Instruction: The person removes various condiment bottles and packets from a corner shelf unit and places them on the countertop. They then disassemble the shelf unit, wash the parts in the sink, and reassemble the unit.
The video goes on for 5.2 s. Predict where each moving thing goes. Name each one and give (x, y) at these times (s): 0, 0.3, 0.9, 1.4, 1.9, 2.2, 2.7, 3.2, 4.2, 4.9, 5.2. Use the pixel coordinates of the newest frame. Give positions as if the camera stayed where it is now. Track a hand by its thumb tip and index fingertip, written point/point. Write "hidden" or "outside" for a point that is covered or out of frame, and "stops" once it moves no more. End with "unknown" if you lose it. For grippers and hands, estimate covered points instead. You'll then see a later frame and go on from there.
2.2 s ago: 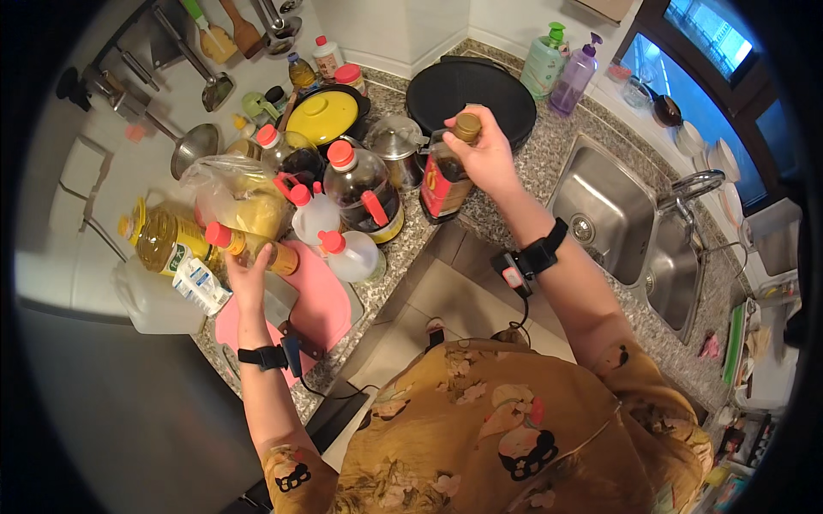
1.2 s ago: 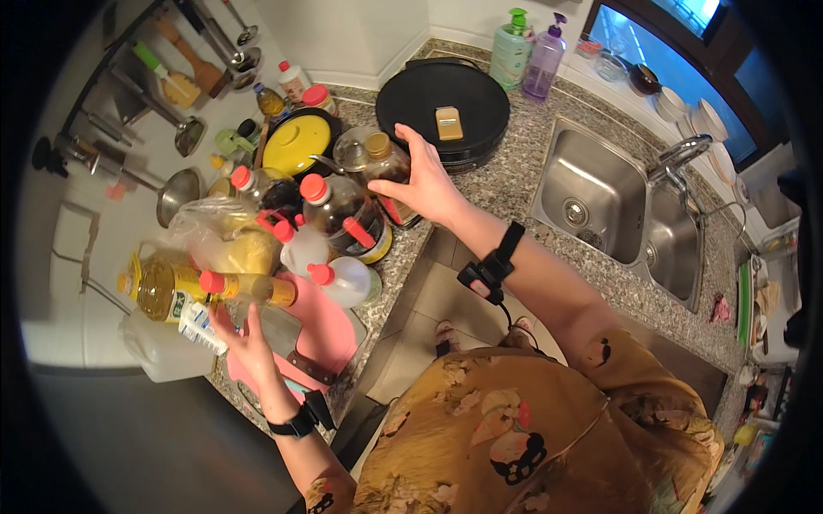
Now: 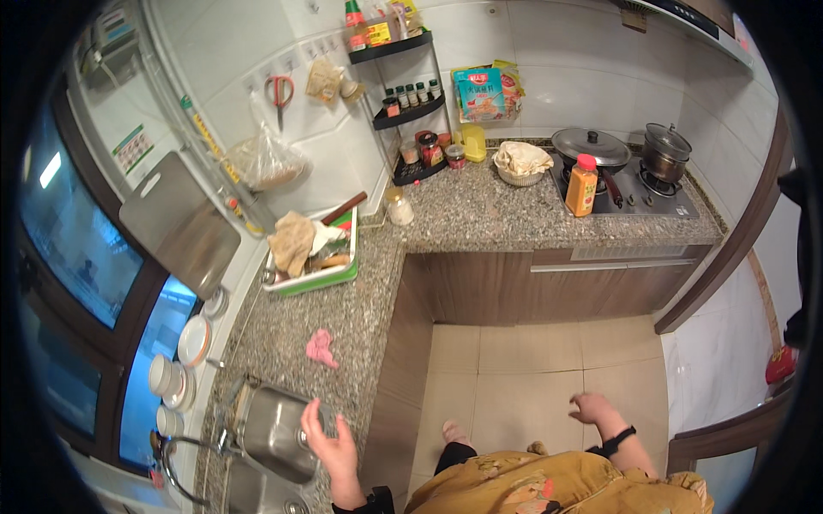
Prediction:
oyster sauce bottle with green and red label: (356, 26) (356, 26) (356, 26) (356, 26) (352, 23) (350, 25) (345, 25) (346, 22) (428, 72) (503, 167) (510, 167)
cooking wine jug with yellow cap: (377, 26) (377, 26) (377, 26) (377, 26) (376, 25) (373, 29) (372, 23) (407, 13) (519, 179) (533, 175) (534, 172)
left hand: (339, 419)/(316, 401) (355, 327)/(334, 303) (320, 193)/(304, 168) (361, 23)/(337, 18) (366, 35)/(342, 35) (364, 40)/(343, 38) (364, 36)/(339, 40) (361, 34)/(346, 35) (445, 98)/(426, 84) (514, 200)/(499, 183) (520, 202)/(503, 181)
right hand: (568, 416)/(571, 402) (558, 370)/(562, 359) (509, 121)/(500, 99) (403, 26)/(403, 23) (378, 22)/(389, 10) (371, 18)/(385, 11) (373, 5)/(386, 2) outside (534, 192)/(541, 188) (544, 189)/(548, 189) (542, 185)/(543, 189)

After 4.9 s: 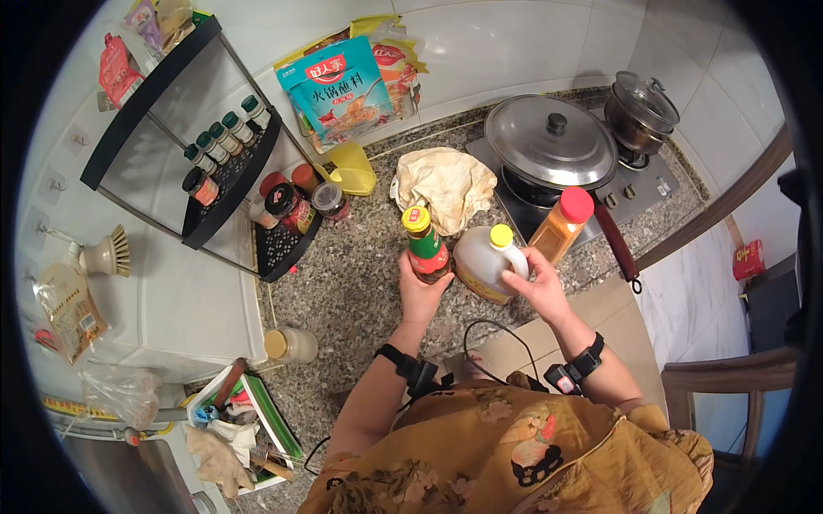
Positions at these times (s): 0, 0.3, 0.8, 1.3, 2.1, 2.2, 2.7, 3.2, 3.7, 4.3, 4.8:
oyster sauce bottle with green and red label: (426, 247) (439, 242) (456, 237) (470, 238) stops
cooking wine jug with yellow cap: (489, 262) (492, 262) (497, 239) (516, 234) stops
small spice jar with black lid and orange label: (201, 186) (201, 186) (201, 186) (201, 186) (204, 192) (213, 188) (190, 162) (385, 228) (400, 215) (391, 221) (391, 221)
left hand: (452, 274)/(419, 246) (462, 270)/(423, 239) (471, 268)/(438, 237) (478, 264)/(429, 236) (207, 182)/(183, 168) (213, 175)/(193, 159) (188, 161)/(181, 142) (391, 236)/(388, 215) (410, 227)/(394, 202) (241, 132)/(225, 109) (226, 115)/(216, 104)
right hand: (507, 268)/(511, 261) (504, 265)/(503, 264) (507, 238)/(507, 234) (548, 245)/(558, 222) (439, 339)/(429, 323) (465, 335)/(458, 317) (465, 329)/(458, 314) (486, 331)/(482, 315) (491, 330)/(488, 313) (493, 336)/(492, 320) (489, 340)/(487, 324)

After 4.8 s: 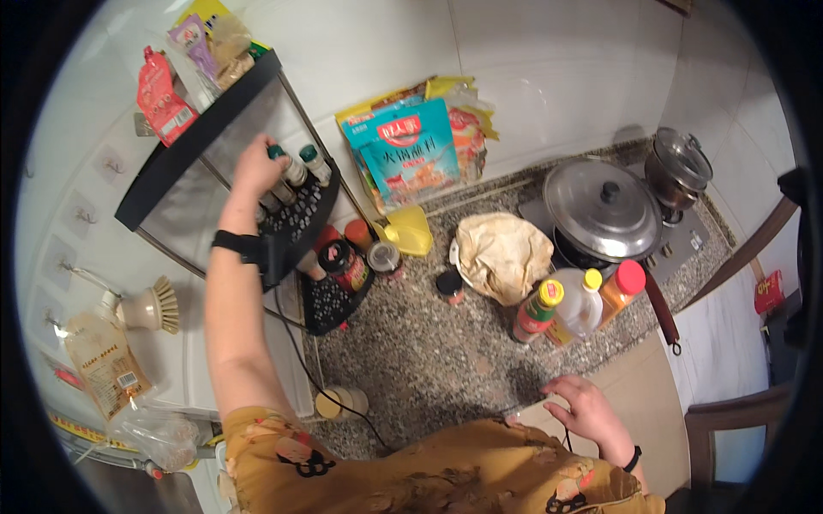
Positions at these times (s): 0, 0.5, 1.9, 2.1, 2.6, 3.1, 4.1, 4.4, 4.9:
green-capped spice jar: (288, 164) (423, 264) (432, 270) stops
green-capped spice jar: (316, 164) (316, 164) (344, 175) (438, 291) (482, 307) stops
pair of green-capped spice jars: (276, 195) (276, 195) (276, 195) (276, 195) (276, 195) (278, 189) (270, 182) (374, 241) (487, 334)
left hand: (283, 161)/(272, 146) (424, 272)/(422, 255) (342, 170)/(330, 147) (438, 293)/(445, 276) (467, 297)/(475, 271) (281, 196)/(266, 165) (264, 172)/(251, 161) (370, 230)/(363, 202) (483, 346)/(491, 325)
right hand: (548, 406)/(548, 392) (553, 405)/(552, 390) (552, 411)/(550, 396) (549, 411)/(546, 395) (552, 407)/(551, 392) (501, 386)/(496, 371) (516, 402)/(512, 387) (518, 408)/(512, 393) (535, 413)/(532, 399)

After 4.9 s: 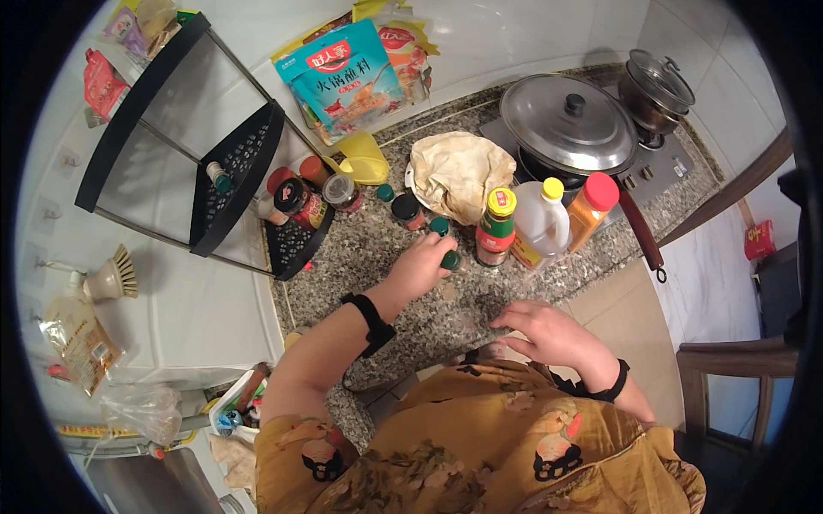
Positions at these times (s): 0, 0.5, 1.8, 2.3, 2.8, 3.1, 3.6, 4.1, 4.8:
green-capped spice jar: (220, 179) (220, 179) (360, 223) (420, 220) (418, 229) stops
glass jar of white powder with gold lid: (311, 346) (311, 346) (311, 346) (311, 346) (311, 346) (315, 344) (311, 385) (264, 415) (244, 406)
left hand: (447, 272)/(451, 249) (368, 190)/(356, 170) (366, 238)/(368, 223) (419, 245)/(423, 231) (304, 349)/(283, 302) (319, 359)/(297, 324) (311, 397)/(296, 374) (266, 436)/(240, 409) (278, 308)/(258, 273)
right hand: (503, 343)/(498, 326) (513, 339)/(506, 322) (512, 340)/(505, 322) (522, 347)/(513, 333) (510, 337)/(499, 320) (497, 339)/(485, 323) (482, 341)/(468, 328) (479, 342)/(464, 329) (460, 332)/(447, 317)

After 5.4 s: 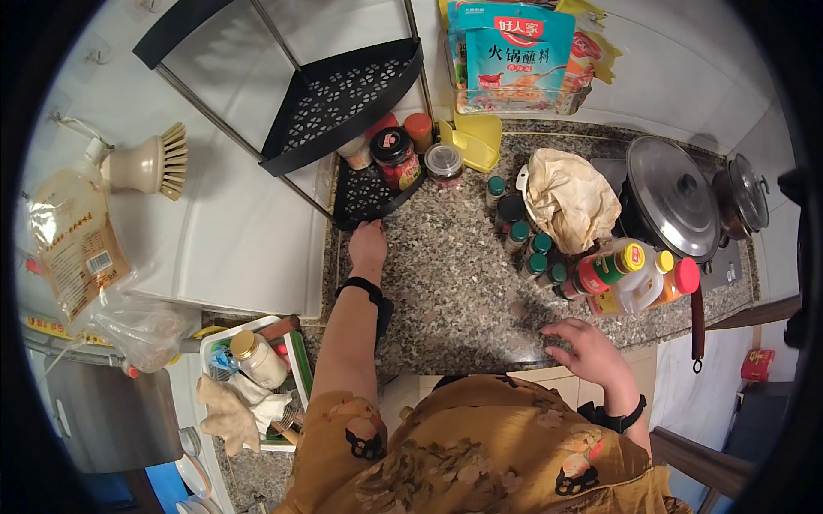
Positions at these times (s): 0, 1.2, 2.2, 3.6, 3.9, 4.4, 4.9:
small red cap: (383, 226) (495, 245) (497, 237) stops
chili sauce jar with black lid: (395, 158) (395, 158) (401, 156) (451, 198) (478, 187) stops
small glass jar with clear lid: (444, 166) (444, 166) (444, 166) (444, 166) (444, 166) (447, 157) (498, 151)
left hand: (381, 232)/(376, 224) (492, 235)/(490, 234) (410, 153)/(371, 127) (460, 207)/(428, 169) (491, 196)/(453, 155) (427, 144)/(425, 161) (444, 137)/(455, 153)
right hand: (549, 352)/(547, 333) (568, 370)/(566, 351) (557, 366)/(558, 348) (553, 365)/(549, 347) (559, 366)/(558, 347) stops

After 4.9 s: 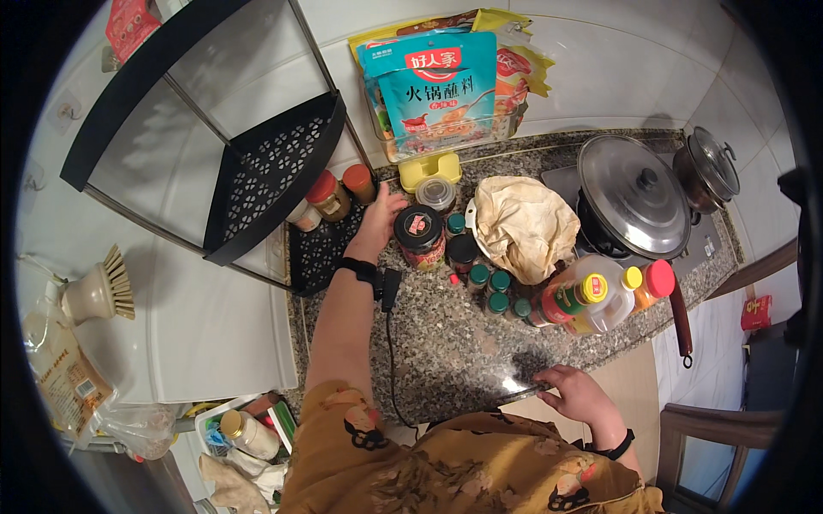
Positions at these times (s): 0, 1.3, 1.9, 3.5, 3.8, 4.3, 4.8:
wide spice jar with red lid: (327, 195) (363, 197) (399, 197) stops
spice jar with orange lid: (360, 184) (360, 184) (360, 184) (445, 287) stops
left hand: (385, 184)/(400, 196) (373, 211)/(342, 171) (393, 203)/(382, 171) (442, 286)/(431, 262) (321, 216)/(293, 201) (316, 209)/(295, 203) (323, 219)/(300, 198)
right hand: (540, 397)/(538, 380) (524, 395)/(521, 378) (532, 393)/(531, 377) (514, 374)/(508, 357) (518, 381)/(514, 363) (524, 391)/(523, 374) (522, 391)/(518, 374)

